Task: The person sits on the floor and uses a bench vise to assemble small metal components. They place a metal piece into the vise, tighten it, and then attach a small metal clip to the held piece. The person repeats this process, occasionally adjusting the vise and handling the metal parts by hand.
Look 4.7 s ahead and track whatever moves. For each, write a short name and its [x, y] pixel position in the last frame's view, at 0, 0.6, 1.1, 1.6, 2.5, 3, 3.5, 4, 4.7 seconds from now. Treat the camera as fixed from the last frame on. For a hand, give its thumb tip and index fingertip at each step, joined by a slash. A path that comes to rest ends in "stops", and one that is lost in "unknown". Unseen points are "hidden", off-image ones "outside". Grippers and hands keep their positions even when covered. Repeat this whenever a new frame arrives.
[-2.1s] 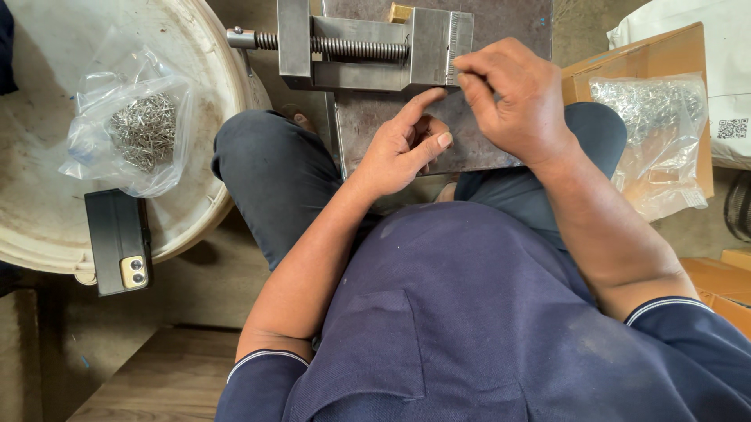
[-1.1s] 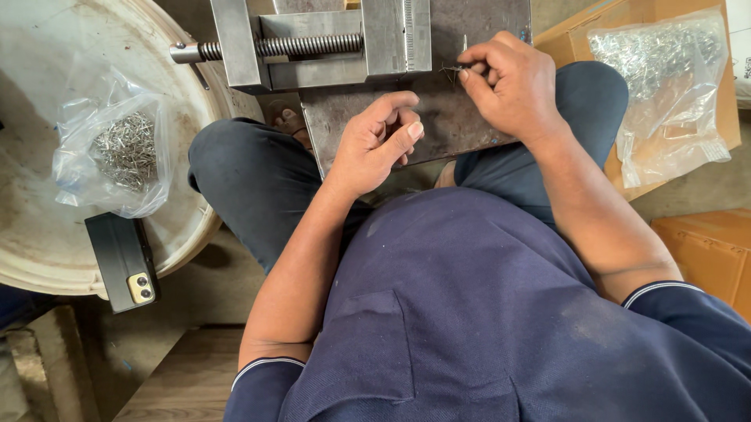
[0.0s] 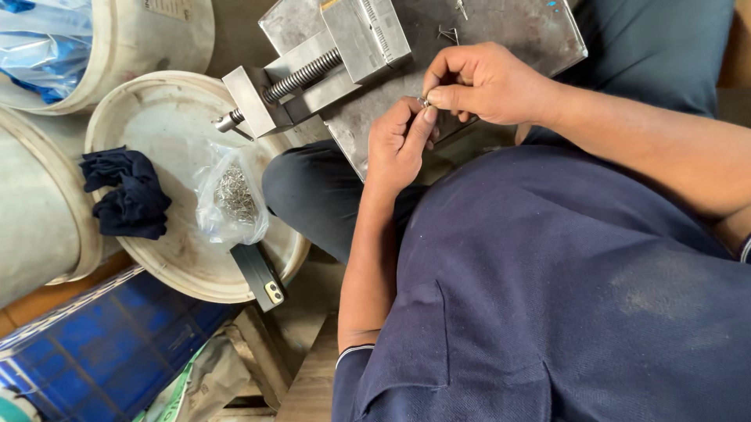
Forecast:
small metal pin: [424, 100] [430, 112] [426, 76] [403, 64] hidden hidden hidden hidden hidden
small metal pin: [421, 102] [428, 116] [434, 117] [431, 127] [432, 122] [437, 127] [427, 120] [428, 111] [433, 79]
left hand: [434, 107]/[435, 118] [436, 123]/[430, 135] [437, 127]/[432, 143] [433, 138]/[432, 152] [433, 133]/[432, 145] [437, 138]/[427, 147] [424, 129]/[427, 138] [421, 124]/[423, 134] [418, 104]/[415, 109]
right hand: [435, 94]/[430, 93] [437, 111]/[433, 103] [426, 82]/[428, 74] [404, 67]/[405, 63] [436, 123]/[434, 113] [442, 118]/[442, 112] [436, 121]/[436, 112] [438, 102]/[438, 92] [440, 75]/[444, 66]

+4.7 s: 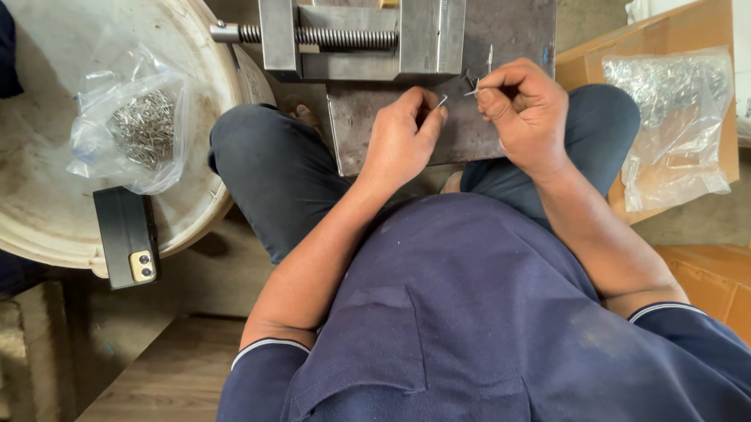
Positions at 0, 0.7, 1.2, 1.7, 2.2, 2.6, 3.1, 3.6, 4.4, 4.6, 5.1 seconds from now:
small metal pin: [472, 93] [447, 38] [445, 36] [451, 53] [444, 75] [449, 70] hidden hidden hidden hidden hidden
left hand: [441, 109]/[432, 113] [442, 86]/[405, 119] [440, 85]/[405, 119] [440, 82]/[404, 117] [446, 89]/[405, 116] [441, 82]/[405, 116] [441, 76]/[413, 106] [442, 73]/[420, 101] [446, 81]/[422, 107] [447, 84]/[421, 110] [442, 92]/[419, 108]
right hand: [482, 91]/[486, 86] [455, 34]/[466, 35] [452, 34]/[462, 38] [461, 48]/[472, 52] [450, 69]/[459, 70] [458, 68]/[458, 61] [496, 97]/[497, 91] [493, 103]/[493, 95] [454, 128]/[456, 85] [443, 125]/[449, 78] [450, 131]/[457, 88]

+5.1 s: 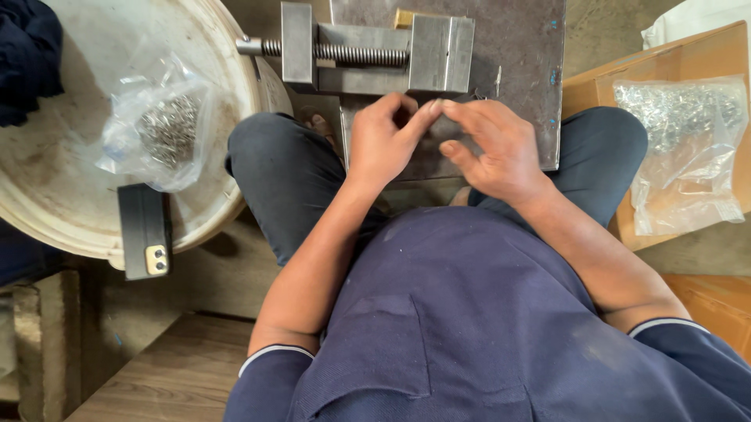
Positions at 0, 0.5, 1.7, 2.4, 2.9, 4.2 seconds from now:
steel screw vise: [375, 56] [375, 56] [380, 37] [376, 46] [371, 52] [377, 18]
left hand: [437, 107]/[416, 120] [240, 2]/[266, 25] outside outside outside [303, 144]/[265, 116]
right hand: [443, 144]/[451, 104] [520, 117]/[525, 98] [518, 107]/[526, 85] [430, 99]/[415, 15] [426, 83]/[404, 12] [548, 145]/[578, 113]

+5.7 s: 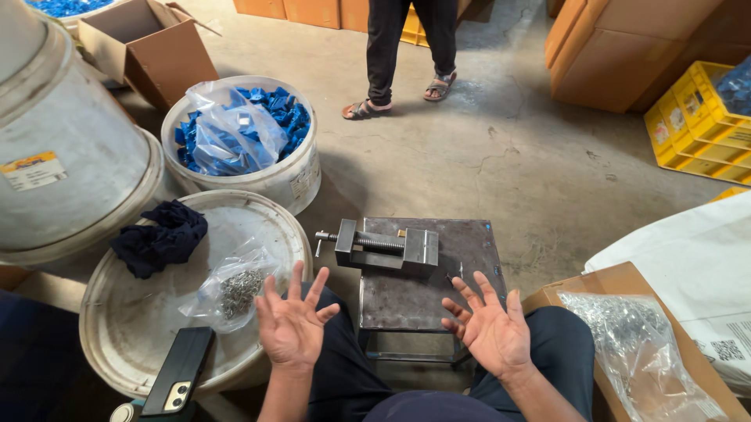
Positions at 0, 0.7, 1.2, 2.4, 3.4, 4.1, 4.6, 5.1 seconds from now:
left hand: [256, 298]/[273, 272] [323, 313]/[314, 305] [331, 316]/[321, 306] [346, 295]/[333, 283] [349, 306]/[338, 297] [351, 313]/[338, 308] [342, 321]/[330, 315] [350, 317]/[339, 310]
right hand: [516, 288]/[474, 272] [506, 296]/[495, 287] [506, 296]/[492, 286] [497, 299]/[486, 289] unknown

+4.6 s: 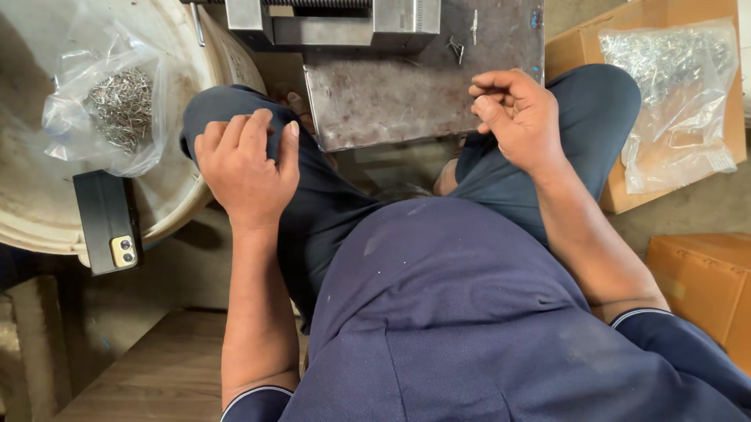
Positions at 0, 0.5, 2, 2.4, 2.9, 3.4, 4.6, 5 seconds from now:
steel screw vise: [334, 12] [334, 12] [334, 12] outside [351, 15] [359, 14] [342, 7] [341, 16]
left hand: [294, 122]/[271, 114] [306, 114]/[284, 103] [327, 1]/outside [180, 23]/[143, 4] [214, 22]/[215, 20] outside outside outside
right hand: [481, 98]/[480, 78] [424, 73]/[427, 63] outside [415, 57]/outside [420, 71]/outside [416, 68]/outside [402, 56]/outside [399, 59]/outside

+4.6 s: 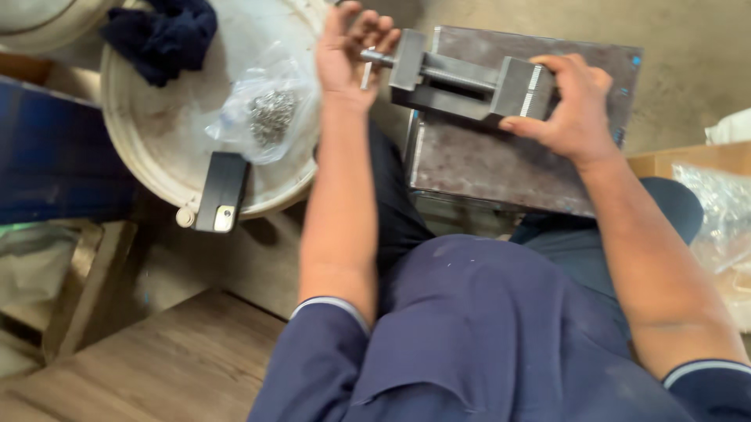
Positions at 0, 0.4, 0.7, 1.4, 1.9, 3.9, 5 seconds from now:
steel screw vise: [472, 82] [467, 87] [474, 87] [470, 84] [472, 83] [471, 66] [469, 66]
brass bar: hidden hidden hidden hidden hidden [585, 52] [537, 64]
left hand: [326, 4]/[349, 6] [345, 2]/[355, 7] [317, 11]/[363, 10] [328, 6]/[352, 18] [384, 45]/[379, 60] [491, 133]/[521, 56] [486, 125]/[507, 67]
right hand: [505, 128]/[536, 71] [502, 130]/[534, 70] [507, 135]/[540, 70] [499, 134]/[541, 68] [503, 133]/[543, 69] outside/[604, 28] [564, 26]/[560, 62]

